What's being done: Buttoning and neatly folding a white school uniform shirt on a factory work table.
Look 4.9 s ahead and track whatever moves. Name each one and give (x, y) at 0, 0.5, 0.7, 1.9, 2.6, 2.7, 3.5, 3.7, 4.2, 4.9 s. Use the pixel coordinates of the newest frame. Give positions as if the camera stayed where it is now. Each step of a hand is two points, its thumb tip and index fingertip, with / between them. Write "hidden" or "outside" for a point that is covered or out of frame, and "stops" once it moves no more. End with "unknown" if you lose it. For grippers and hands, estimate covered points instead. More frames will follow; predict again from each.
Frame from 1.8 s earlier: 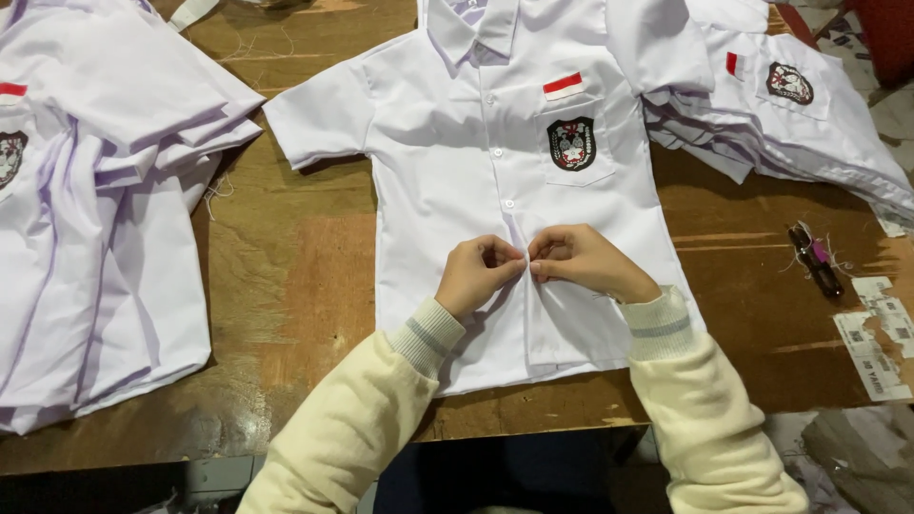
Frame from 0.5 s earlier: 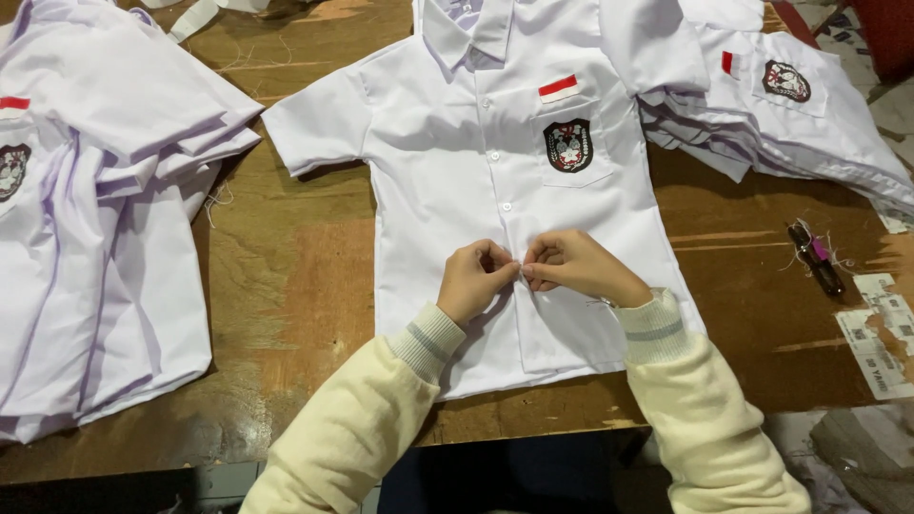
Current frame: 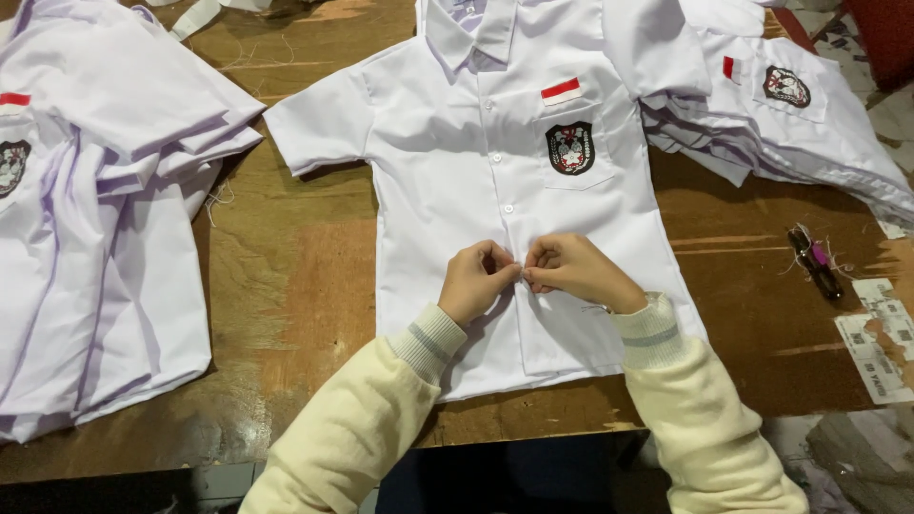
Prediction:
left hand: (520, 269)/(511, 267) (519, 268)/(510, 267) (518, 268)/(510, 267) (515, 273)/(493, 260) (511, 272)/(491, 263) (512, 272)/(491, 262) (516, 274)/(506, 260) (517, 280)/(508, 262) (532, 273)/(505, 259) (504, 265)/(500, 243)
right hand: (522, 278)/(528, 275) (521, 283)/(530, 275) (523, 280)/(528, 275) (521, 272)/(527, 274) (519, 270)/(528, 275) (521, 270)/(528, 275) (528, 270)/(529, 270) (527, 266)/(529, 270) (528, 269)/(530, 272) (533, 362)/(530, 320)

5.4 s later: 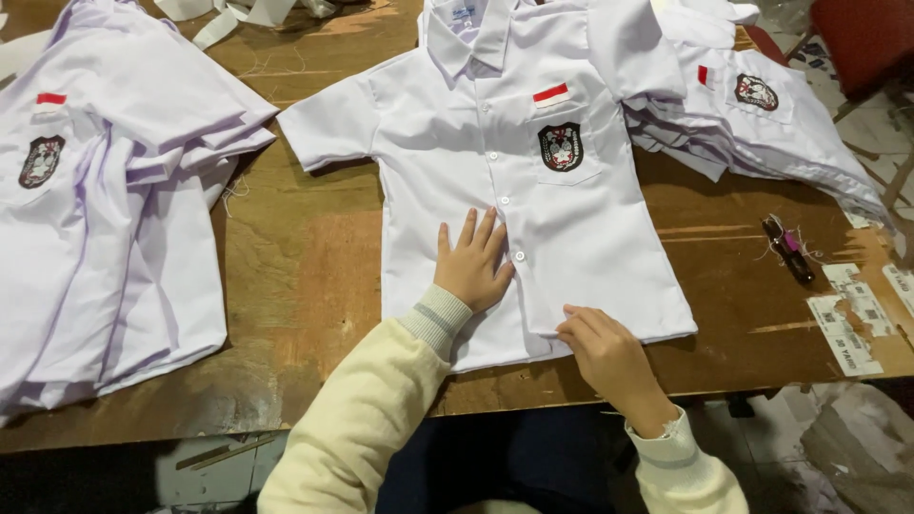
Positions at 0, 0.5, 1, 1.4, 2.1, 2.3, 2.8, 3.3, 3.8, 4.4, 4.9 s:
white short-sleeved school uniform shirt: (508, 184) (509, 189) (511, 189) (510, 190) (512, 190) (513, 190) (517, 192) (516, 194) (513, 194) (518, 203) (515, 203)
left hand: (512, 265)/(506, 226) (512, 267)/(511, 225) (485, 234)/(491, 205) (482, 232)/(482, 200) (396, 339)/(391, 341) (401, 342)/(387, 322) (561, 392)/(551, 327) (570, 408)/(569, 349) (407, 353)/(377, 342) (388, 369)/(377, 380) (397, 178)/(396, 161)
right hand: (559, 333)/(561, 332) (574, 342)/(567, 349) (541, 355)/(549, 356) (546, 362)/(547, 361) (574, 325)/(571, 291) (637, 285)/(625, 260) (658, 285)/(629, 256) (707, 289)/(709, 259) (693, 328)/(711, 313) (664, 343)/(705, 314) (424, 424)/(408, 372)

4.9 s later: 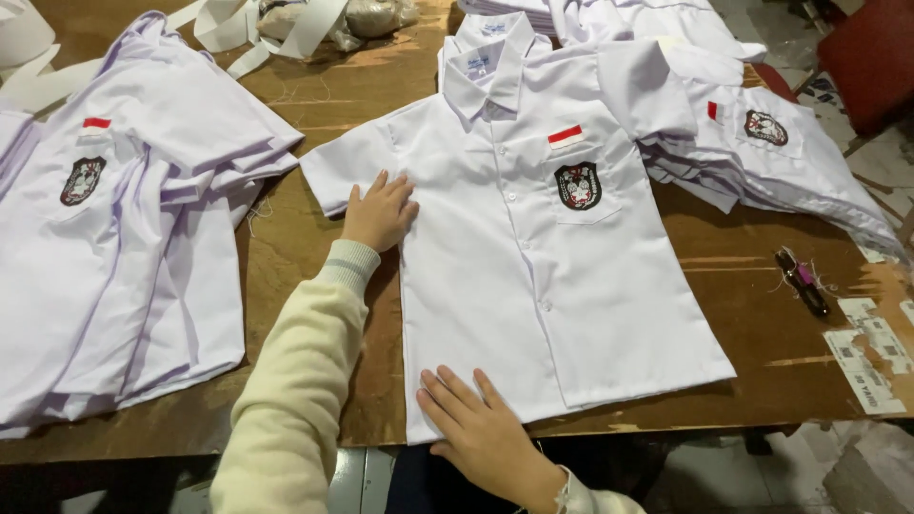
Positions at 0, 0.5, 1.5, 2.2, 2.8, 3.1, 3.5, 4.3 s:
white short-sleeved school uniform shirt: (528, 230) (530, 227) (538, 225) (538, 225) (528, 233) (532, 266) (522, 286) (522, 291)
left hand: (414, 202)/(413, 186) (423, 182)/(429, 169) (495, 144)/(490, 119) (398, 281)/(380, 315) (418, 379)/(403, 402) (354, 423)/(323, 418) (340, 415)/(329, 398) (408, 150)/(407, 137)
right hand: (433, 447)/(419, 394) (450, 417)/(441, 360) (504, 390)/(505, 334) (720, 339)/(747, 311) (707, 328)/(704, 341) (757, 389)/(745, 409) (709, 401)/(716, 391) (658, 171)/(631, 177)

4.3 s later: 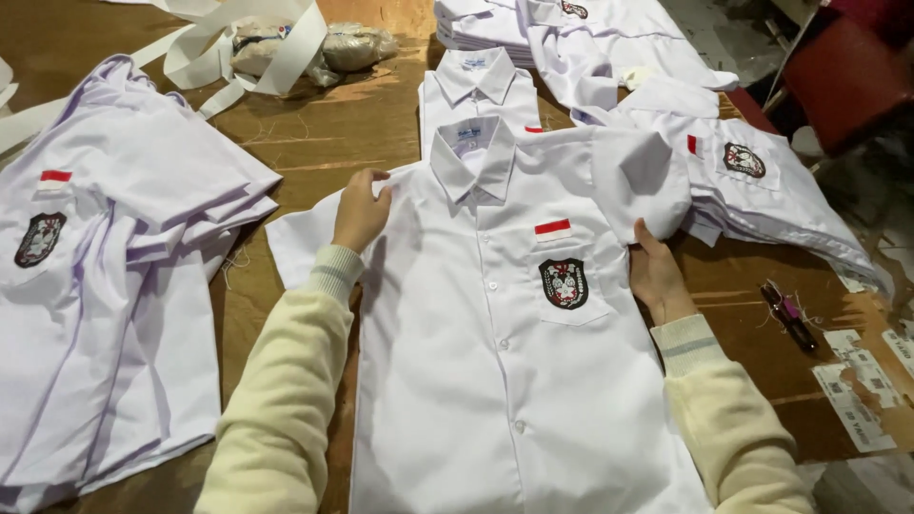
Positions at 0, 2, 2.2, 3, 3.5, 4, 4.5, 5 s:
white short-sleeved school uniform shirt: (508, 328) (789, 151) (510, 270) (494, 308) (486, 338) (484, 346) (492, 352) (492, 344)
left hand: (387, 189)/(385, 176) (354, 124)/(374, 102) (312, 171)/(339, 146) (303, 439)/(303, 466) (260, 468)/(252, 474) (270, 468)/(237, 456) (280, 458)/(256, 445) (283, 458)/(260, 441)
right hand: (638, 207)/(612, 210) (689, 250)/(676, 227) (513, 398)/(475, 391) (726, 378)/(743, 364) (736, 434)/(744, 420) (725, 378)/(728, 364) (641, 256)/(638, 278) (651, 262)/(685, 212)

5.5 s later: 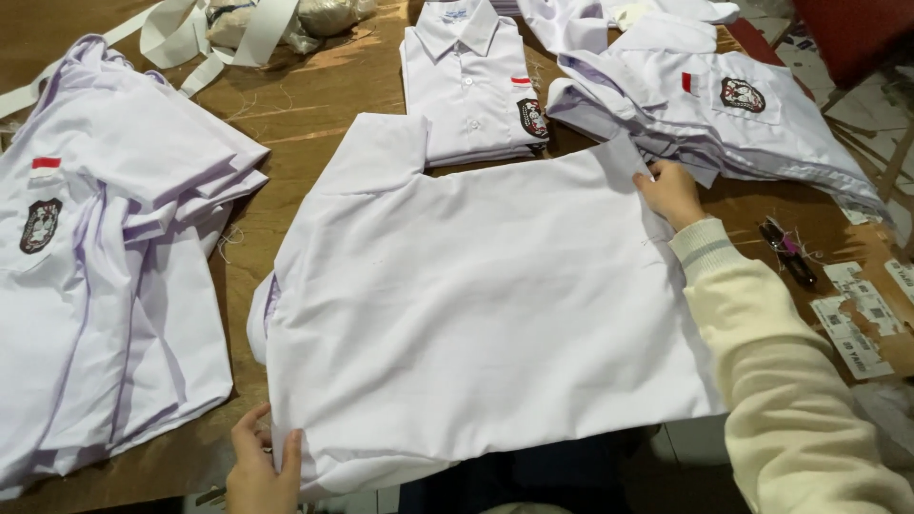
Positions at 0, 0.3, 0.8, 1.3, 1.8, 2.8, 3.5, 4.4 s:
white short-sleeved school uniform shirt: (483, 307) (476, 312) (479, 315) (484, 301) (485, 300) (493, 288) (485, 287) (482, 293)
left hand: (291, 434)/(258, 410) (261, 369)/(243, 349) (297, 208)/(286, 211) (311, 182)/(302, 194) (315, 168)/(307, 184) (351, 213)/(342, 189) (323, 348)/(305, 304) (297, 436)/(276, 435)
right hand: (636, 176)/(644, 181) (624, 159)/(636, 155) (622, 142)/(627, 141) (623, 131)/(648, 134) (626, 141)/(639, 144) (615, 167)/(623, 153) (653, 304)/(661, 257) (744, 362)/(765, 356)

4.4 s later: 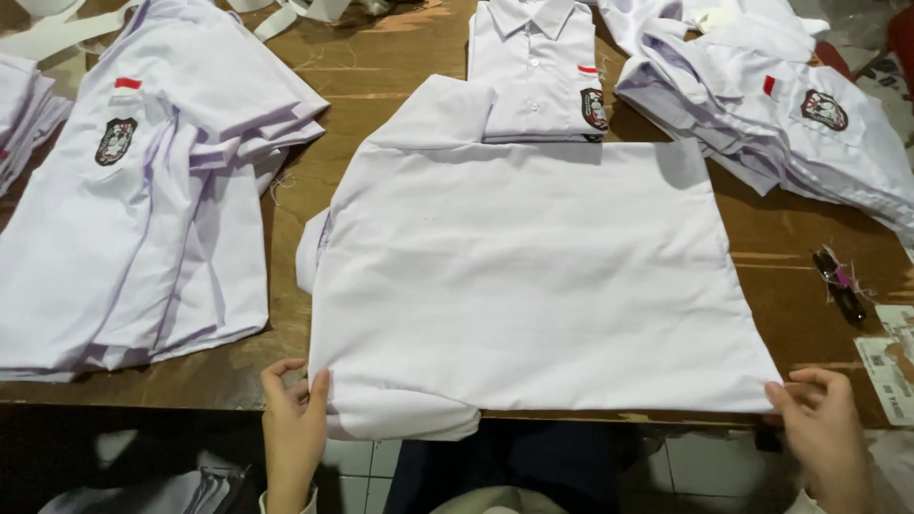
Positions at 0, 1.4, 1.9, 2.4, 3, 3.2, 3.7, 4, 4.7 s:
left hand: (322, 375)/(302, 371) (397, 373)/(376, 319) (442, 375)/(431, 327) (441, 372)/(430, 325) stops
right hand: (771, 384)/(794, 382) (674, 354)/(706, 317) (534, 245)/(536, 231) (550, 229)/(550, 234) (465, 311)/(463, 310) (455, 316)/(456, 319) (579, 238)/(579, 246) (879, 277)/(881, 284) outside

